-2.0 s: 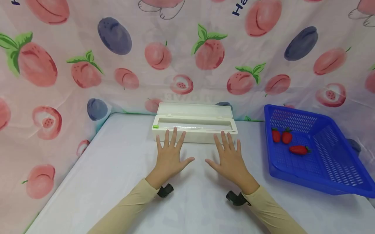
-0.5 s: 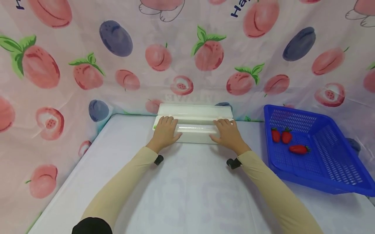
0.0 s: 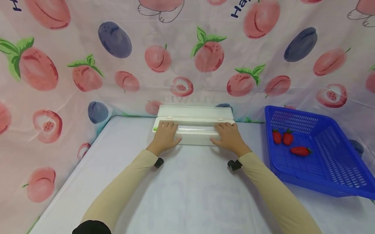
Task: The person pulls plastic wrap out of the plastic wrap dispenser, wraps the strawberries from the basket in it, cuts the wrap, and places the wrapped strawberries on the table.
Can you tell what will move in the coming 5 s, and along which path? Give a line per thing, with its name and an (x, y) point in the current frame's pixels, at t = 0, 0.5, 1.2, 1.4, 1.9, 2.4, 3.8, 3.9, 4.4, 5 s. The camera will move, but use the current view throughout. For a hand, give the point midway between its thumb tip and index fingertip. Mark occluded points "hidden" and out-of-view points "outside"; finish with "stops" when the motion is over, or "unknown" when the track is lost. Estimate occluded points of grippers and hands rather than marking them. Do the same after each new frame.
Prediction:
left hand: (180, 132) (182, 132) (184, 128) (181, 126) (175, 126) (169, 127) (162, 121) (162, 121) (160, 119) (158, 115)
right hand: (213, 133) (214, 131) (220, 126) (221, 126) (225, 127) (229, 128) (233, 123) (233, 123) (234, 119) (237, 115)

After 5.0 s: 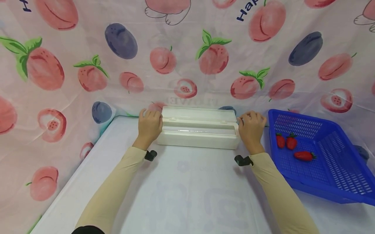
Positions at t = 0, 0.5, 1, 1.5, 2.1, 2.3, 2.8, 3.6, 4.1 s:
clear plastic wrap: (200, 127) (200, 126) (201, 125) (201, 124) (202, 123) (202, 123) (202, 122) (202, 144) (201, 156)
left hand: (161, 117) (160, 114) (159, 112) (157, 112) (155, 110) (155, 109) (153, 108) (155, 157) (160, 181)
right hand: (240, 117) (243, 114) (246, 112) (249, 111) (254, 109) (256, 108) (260, 106) (257, 157) (245, 184)

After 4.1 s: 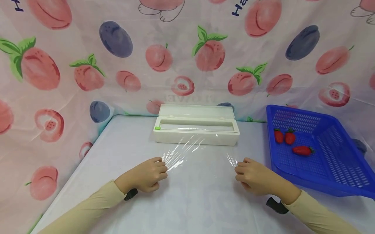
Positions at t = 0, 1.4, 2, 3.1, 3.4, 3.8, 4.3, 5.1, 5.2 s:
left hand: (158, 178) (170, 162) (156, 127) (158, 129) stops
right hand: (243, 180) (229, 175) (248, 133) (290, 120) (290, 125) (288, 128) (288, 127) (278, 129) (277, 129)

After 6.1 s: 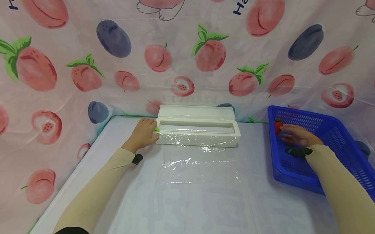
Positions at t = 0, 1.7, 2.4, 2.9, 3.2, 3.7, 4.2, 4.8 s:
red strawberry: (278, 127) (276, 111) (239, 123) (215, 143) (204, 156) (199, 164) (199, 165) (200, 167)
left hand: (157, 131) (157, 131) (157, 131) (157, 131) (157, 131) (175, 135) (195, 163) (196, 169)
right hand: (280, 128) (279, 110) (241, 121) (216, 141) (205, 153) (199, 161) (199, 162) (204, 167)

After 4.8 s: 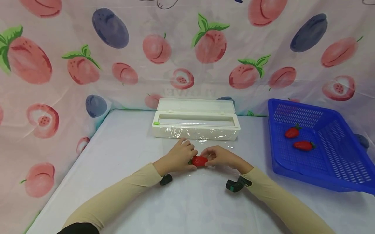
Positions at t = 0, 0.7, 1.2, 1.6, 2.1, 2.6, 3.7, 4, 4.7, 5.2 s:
clear plastic wrap: (197, 151) (197, 151) (197, 151) (197, 151) (199, 151) (200, 148) (199, 142) stops
red strawberry: (199, 161) (200, 162) (199, 162) (199, 162) (199, 162) (199, 162) (200, 153) (200, 152) stops
left hand: (196, 163) (196, 162) (189, 161) (180, 173) (180, 170) (180, 163) (180, 145) (180, 144) (185, 139) (183, 157)
right hand: (204, 161) (208, 159) (217, 160) (222, 172) (223, 175) (225, 171) (221, 154) (219, 153) (218, 146) (203, 149)

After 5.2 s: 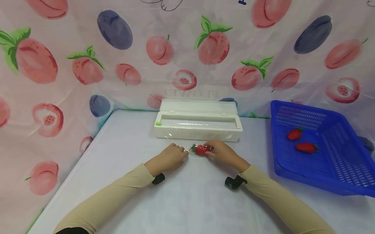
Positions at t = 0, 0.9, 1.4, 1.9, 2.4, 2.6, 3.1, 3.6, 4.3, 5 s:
clear plastic wrap: (200, 141) (200, 139) (200, 138) (200, 135) stops
red strawberry: (202, 150) (204, 153) (204, 150) (205, 144) (203, 143) (203, 143) (206, 143) (205, 140) stops
left hand: (185, 157) (200, 150) (202, 148) (201, 141) (200, 143) (199, 144) (202, 141) (203, 138) (188, 139) (202, 137)
right hand: (205, 150) (207, 152) (205, 152) (207, 144) (206, 142) (206, 143) (208, 143) (207, 139) stops

